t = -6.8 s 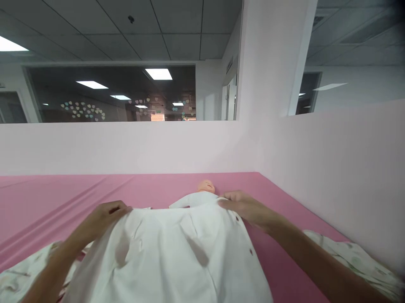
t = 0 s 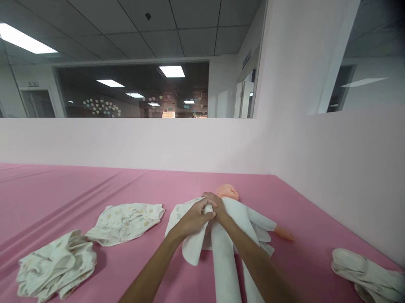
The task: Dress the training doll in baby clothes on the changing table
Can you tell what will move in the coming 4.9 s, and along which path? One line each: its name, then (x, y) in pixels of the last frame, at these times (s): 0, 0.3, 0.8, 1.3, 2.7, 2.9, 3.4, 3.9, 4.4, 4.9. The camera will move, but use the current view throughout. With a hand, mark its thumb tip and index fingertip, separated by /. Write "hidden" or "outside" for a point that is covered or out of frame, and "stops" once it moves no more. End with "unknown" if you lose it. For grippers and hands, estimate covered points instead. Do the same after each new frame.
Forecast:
white patterned baby shirt: (193, 226) (197, 216) (201, 227) (203, 213) (246, 234) (251, 233) (246, 232) (254, 230) (256, 228) (250, 217)
baby training doll: (231, 231) (230, 232) (230, 232) (225, 223) (226, 226) (227, 226) (228, 226) (225, 228) stops
left hand: (214, 212)/(218, 207) (203, 235)/(208, 225) (215, 216)/(216, 218) (265, 227)/(264, 214) (287, 224)/(282, 217) (279, 207)/(275, 205) (278, 206)/(267, 205) (275, 212)/(263, 214) (268, 220)/(260, 215) (245, 210)/(246, 213)
right hand: (203, 205)/(202, 203) (219, 197)/(214, 198) (264, 226)/(263, 233) (278, 241)/(275, 245) (256, 214)/(253, 211) (263, 211)/(259, 211) (252, 214)/(253, 212) (268, 207)/(269, 214) (272, 210)/(268, 209) (255, 213)/(250, 202)

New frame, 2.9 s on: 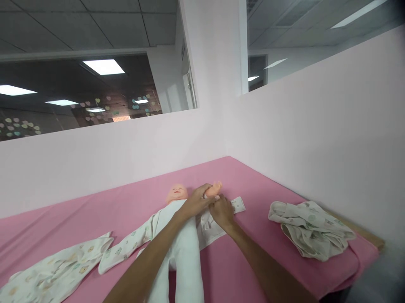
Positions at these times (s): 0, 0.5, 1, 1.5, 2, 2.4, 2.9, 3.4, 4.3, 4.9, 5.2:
white patterned baby shirt: (208, 227) (205, 227) (211, 223) (210, 221) (202, 214) (201, 217) (191, 219) (183, 227) (174, 221) (174, 225) (169, 225)
left hand: (218, 196)/(217, 194) (217, 195)/(210, 197) (220, 200)/(213, 205) (218, 208)/(213, 205) (197, 208)/(199, 210) (168, 224)/(166, 216) (152, 238)/(153, 235) (165, 225)/(164, 219) (169, 204)/(171, 212) (169, 208)/(172, 212) (165, 198)/(167, 205)
right hand: (214, 201)/(213, 201) (207, 207)/(209, 204) (219, 195)/(221, 201) (220, 197)/(217, 198) (203, 209)/(199, 199) (211, 233)/(211, 220) (196, 253)/(185, 242) (183, 217)/(188, 213) (176, 202)/(174, 207) (178, 199)/(178, 205) (176, 194)/(177, 200)

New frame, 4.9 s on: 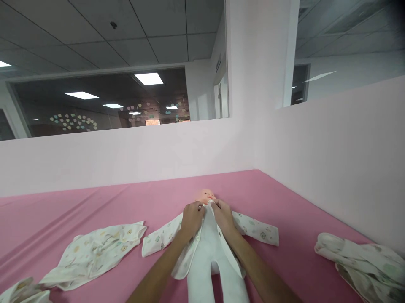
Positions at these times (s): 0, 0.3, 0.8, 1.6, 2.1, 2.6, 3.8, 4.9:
left hand: (201, 208)/(204, 213) (199, 198)/(200, 205) (208, 202)/(207, 207) (205, 204)/(206, 212) (205, 203)/(206, 209) (205, 218)/(206, 212) (200, 218)/(201, 223) (208, 211)/(208, 217)
right hand: (212, 201)/(211, 207) (210, 197)/(210, 203) (211, 200)/(207, 202) (211, 207)/(205, 211) (211, 209)/(204, 204) (216, 215)/(212, 213) (216, 212)/(211, 214) (217, 211)/(212, 213)

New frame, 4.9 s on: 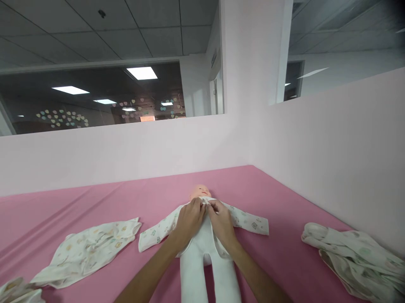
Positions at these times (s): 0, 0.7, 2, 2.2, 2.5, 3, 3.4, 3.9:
left hand: (201, 206)/(201, 212) (202, 207)/(198, 214) (204, 204)/(199, 212) (202, 206)/(200, 209) (198, 218)/(199, 218) (193, 225)/(192, 231) (195, 223)/(196, 229) (200, 223)/(202, 232)
right hand: (210, 205)/(205, 208) (206, 208)/(200, 212) (206, 213)/(201, 205) (205, 212)/(200, 206) (206, 220)/(206, 209) (208, 237)/(204, 234) (212, 225)/(207, 229) (210, 224)/(206, 224)

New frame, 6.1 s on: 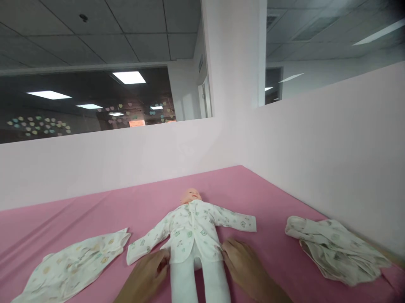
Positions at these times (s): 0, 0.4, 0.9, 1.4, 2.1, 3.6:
white patterned baby shirt: (193, 227) (192, 216) (191, 211) (194, 214) stops
white baby pants with green print: (335, 248) (335, 248) (335, 248) (339, 241) (291, 220) outside
left hand: (167, 261)/(165, 275) (165, 226)/(168, 229) (165, 234)/(169, 227) (167, 253)/(174, 237) (180, 219)/(174, 208) (257, 203)/(268, 231)
right hand: (228, 251)/(225, 263) (218, 217)/(215, 220) (219, 217)/(214, 217) (298, 245)/(292, 239) (309, 213)/(298, 209) (352, 228)/(327, 222)

